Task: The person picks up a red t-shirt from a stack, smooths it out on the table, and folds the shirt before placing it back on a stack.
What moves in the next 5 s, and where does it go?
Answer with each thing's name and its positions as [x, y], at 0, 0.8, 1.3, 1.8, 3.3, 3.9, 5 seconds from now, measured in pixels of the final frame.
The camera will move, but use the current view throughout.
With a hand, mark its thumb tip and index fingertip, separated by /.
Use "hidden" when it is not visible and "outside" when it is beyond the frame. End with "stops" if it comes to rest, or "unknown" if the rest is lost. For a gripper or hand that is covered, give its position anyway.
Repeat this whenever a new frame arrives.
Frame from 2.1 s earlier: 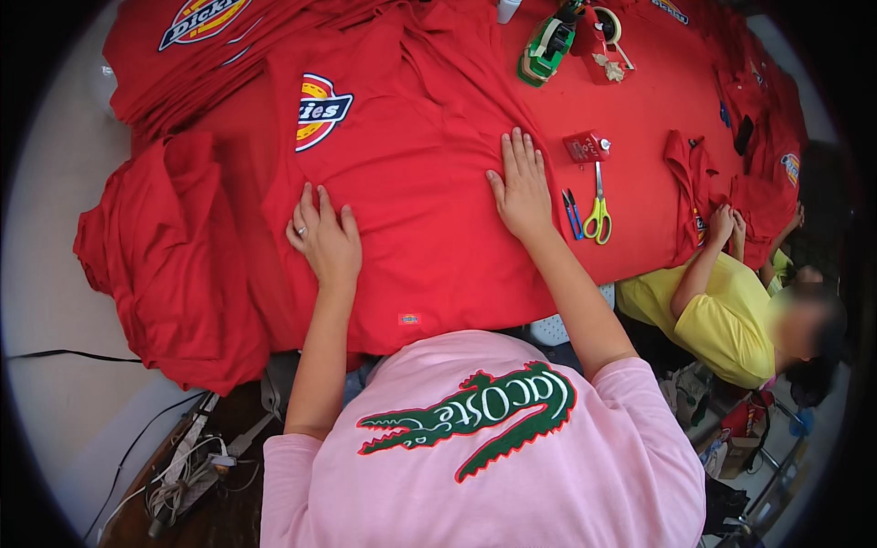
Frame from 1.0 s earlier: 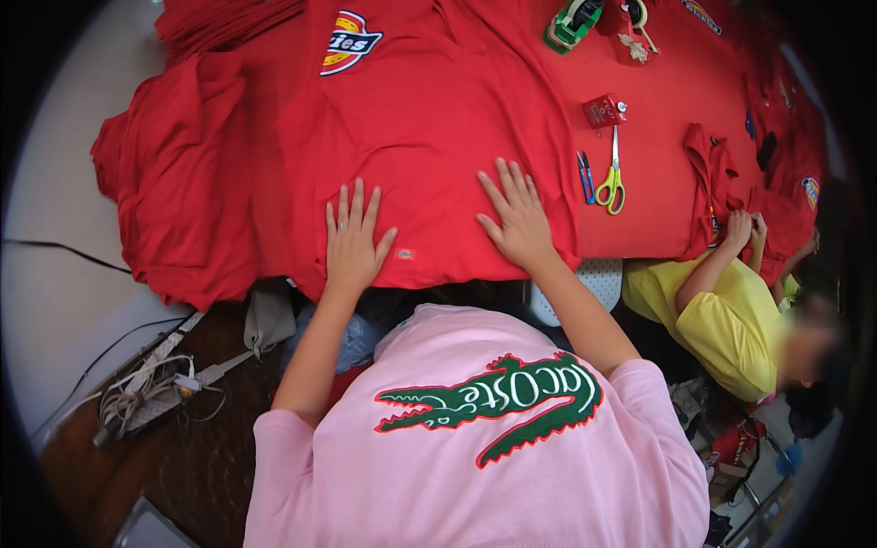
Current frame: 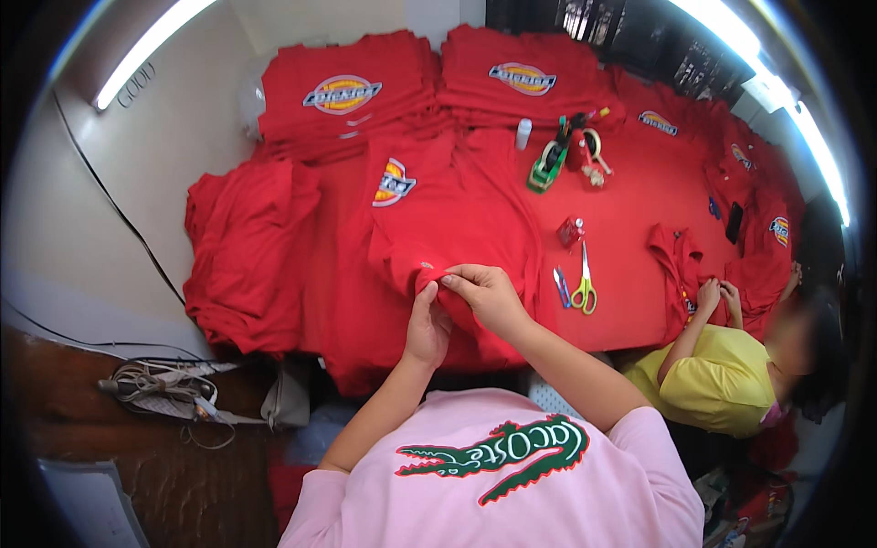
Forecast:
red Dickies sleeveless shirt: [459, 219] [460, 121] [457, 145] [433, 212] [450, 306] [451, 286] [441, 245]
left hand: [440, 289]/[447, 273] [45, 226]/[46, 186] [165, 77]/[177, 57] [271, 299]/[277, 285] [348, 349]/[345, 340] [373, 261]/[387, 264] [351, 162]/[357, 161]

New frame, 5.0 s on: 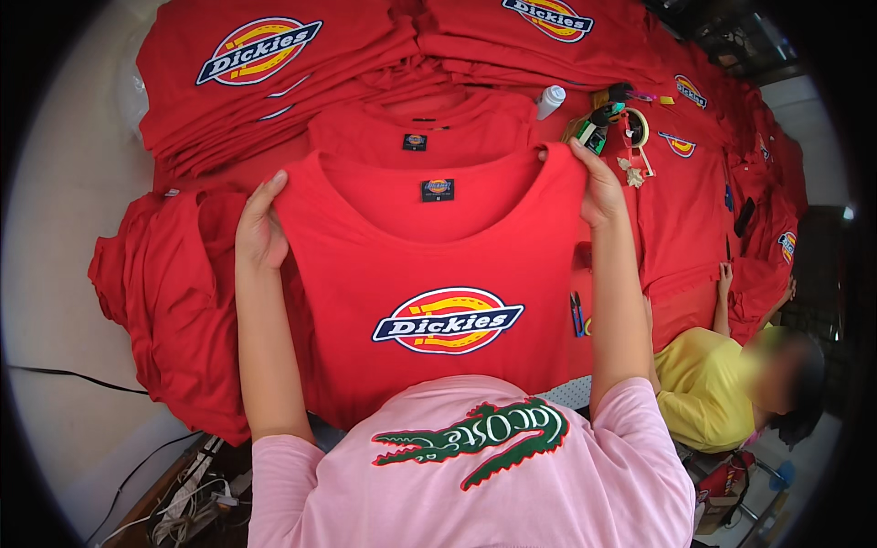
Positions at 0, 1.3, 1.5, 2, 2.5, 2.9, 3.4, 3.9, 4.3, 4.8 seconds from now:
red Dickies sleeveless shirt: [441, 304] [440, 310] [437, 312] [441, 321] [443, 320] [439, 321] [428, 315] [438, 303] [432, 290] [430, 290]
left hand: [281, 177]/[290, 170] [311, 257]/[315, 248] [322, 318]/[318, 306] [350, 317]/[348, 306] [308, 349]/[306, 328] [319, 332]/[303, 312] [382, 294]/[361, 252] [329, 189]/[335, 197] [301, 145]/[334, 151] [307, 146]/[335, 155]
right hand: [570, 142]/[550, 143] [574, 250]/[572, 242] [557, 285]/[559, 278] [516, 288]/[526, 291] [560, 314]/[571, 298] [573, 300]/[578, 279] [474, 281]/[492, 239] [521, 185]/[522, 188] [530, 128]/[508, 138] [527, 130]/[505, 140]

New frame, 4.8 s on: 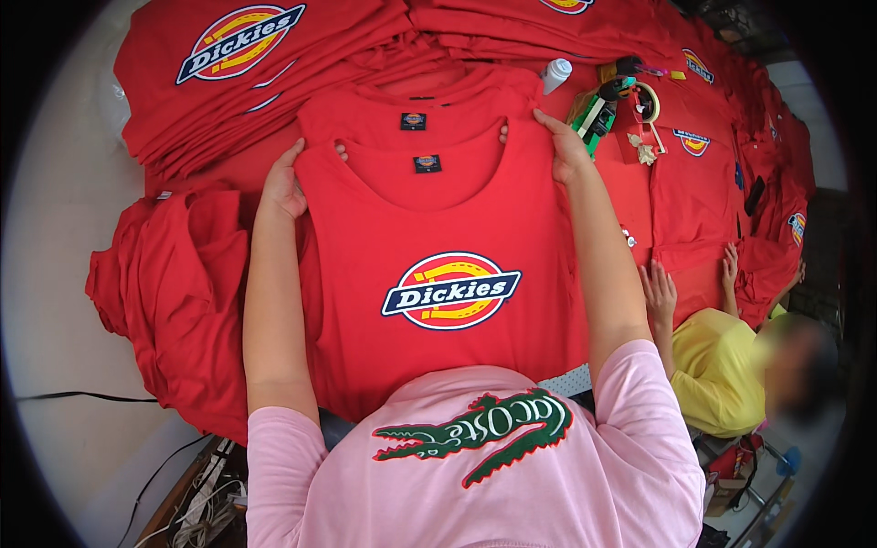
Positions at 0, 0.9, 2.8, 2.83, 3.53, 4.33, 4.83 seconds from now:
red Dickies sleeveless shirt: [441, 281] [457, 322] outside outside [366, 490] [355, 519] hidden
red Dickies sleeveless shirt: [415, 132] [415, 132] [415, 132] [415, 132] [415, 132] [415, 132] [425, 233]
left hand: [303, 138]/[334, 145] [315, 333]/[311, 322] outside outside [414, 517]/[408, 518] [323, 401]/[310, 399] [317, 333]/[313, 334]
right hand: [535, 110]/[512, 121] [569, 276]/[570, 272] outside outside [434, 399]/[428, 394] [561, 246]/[574, 235] [565, 238]/[570, 244]

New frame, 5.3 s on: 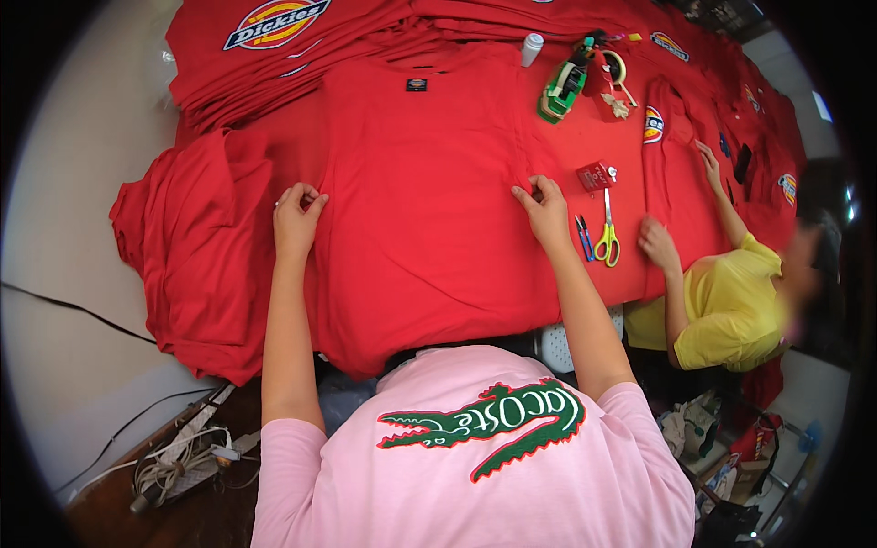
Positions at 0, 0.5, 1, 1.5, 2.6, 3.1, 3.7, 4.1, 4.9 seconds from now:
red Dickies sleeveless shirt: [428, 212] [464, 277] [481, 290] [489, 307] [454, 280] [461, 264] [492, 285] [483, 292] [484, 290]
left hand: [325, 198]/[313, 197] [340, 327]/[330, 324] [428, 329]/[414, 321] [453, 309]/[444, 298] [276, 289]/[268, 284] [491, 299]/[500, 290] [473, 262]/[486, 254] [451, 262]/[466, 254] [458, 287]/[459, 286]
right hand: [516, 191]/[528, 187] [582, 290]/[587, 284] [435, 313]/[418, 305] [488, 289]/[488, 290] [559, 264]/[558, 254] [505, 317]/[511, 311] [523, 284]/[514, 274] [491, 279]/[481, 271] [531, 234]/[526, 236]

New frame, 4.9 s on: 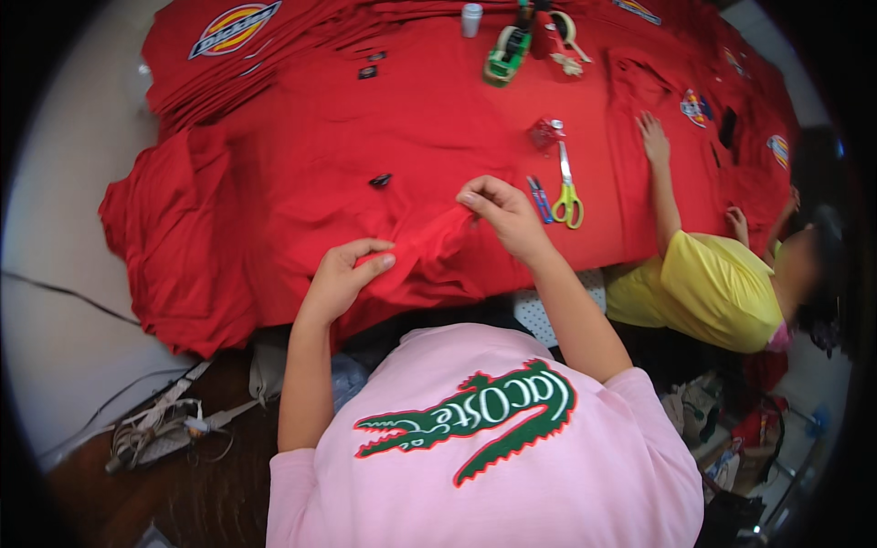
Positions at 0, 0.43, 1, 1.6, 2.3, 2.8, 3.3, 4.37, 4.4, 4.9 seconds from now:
red Dickies sleeveless shirt: [397, 253] [406, 250] [390, 245] [388, 252] [394, 258] [323, 278] [381, 177] [384, 139] stops
blue thread snips: [540, 200] [535, 200] [474, 243] [455, 251] [558, 214] [549, 186] [542, 168] [550, 221] stops
left hand: [389, 256]/[393, 255] [421, 268]/[417, 265] [429, 239]/[417, 231] [424, 249]/[410, 241] [310, 253]/[283, 223] [107, 223]/[110, 200] [293, 241]/[299, 227] [272, 230]/[266, 226] [270, 223]/[263, 219] [385, 221]/[377, 186]
right hand: [465, 196]/[461, 199] [537, 207]/[541, 198] [467, 256]/[477, 240] [451, 262]/[462, 251] [518, 241]/[538, 230] [650, 102]/[662, 112] [536, 169]/[542, 169] [539, 143]/[537, 138] [535, 139]/[534, 133] [492, 190]/[483, 172]

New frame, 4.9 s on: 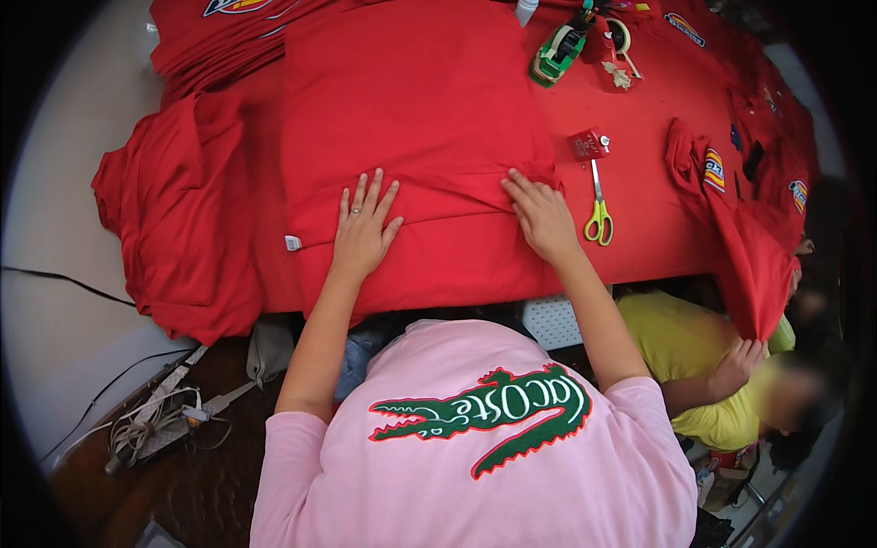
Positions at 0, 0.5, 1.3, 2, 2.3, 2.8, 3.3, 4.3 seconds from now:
red Dickies sleeveless shirt: [411, 130] [406, 130] [401, 134] [444, 109] [413, 104] [415, 107] [390, 79] [370, 98]
yellow-handled scissors: [599, 210] [599, 210] [599, 210] [606, 227] [534, 255] [491, 245] [449, 163] [441, 303]
left hand: [400, 218]/[395, 180] [398, 220]/[392, 181] [278, 218]/[283, 206] [372, 195]/[381, 144] [412, 215]/[405, 196] [393, 233]/[396, 227] [332, 218]/[319, 184] [397, 250]/[372, 196]
right hand: [518, 201]/[512, 182] [545, 163]/[548, 143] [586, 192]/[586, 175] [598, 246]/[603, 251] [536, 277]/[527, 267] [499, 262]/[507, 264] [469, 174]/[480, 154] [473, 308]/[485, 279]

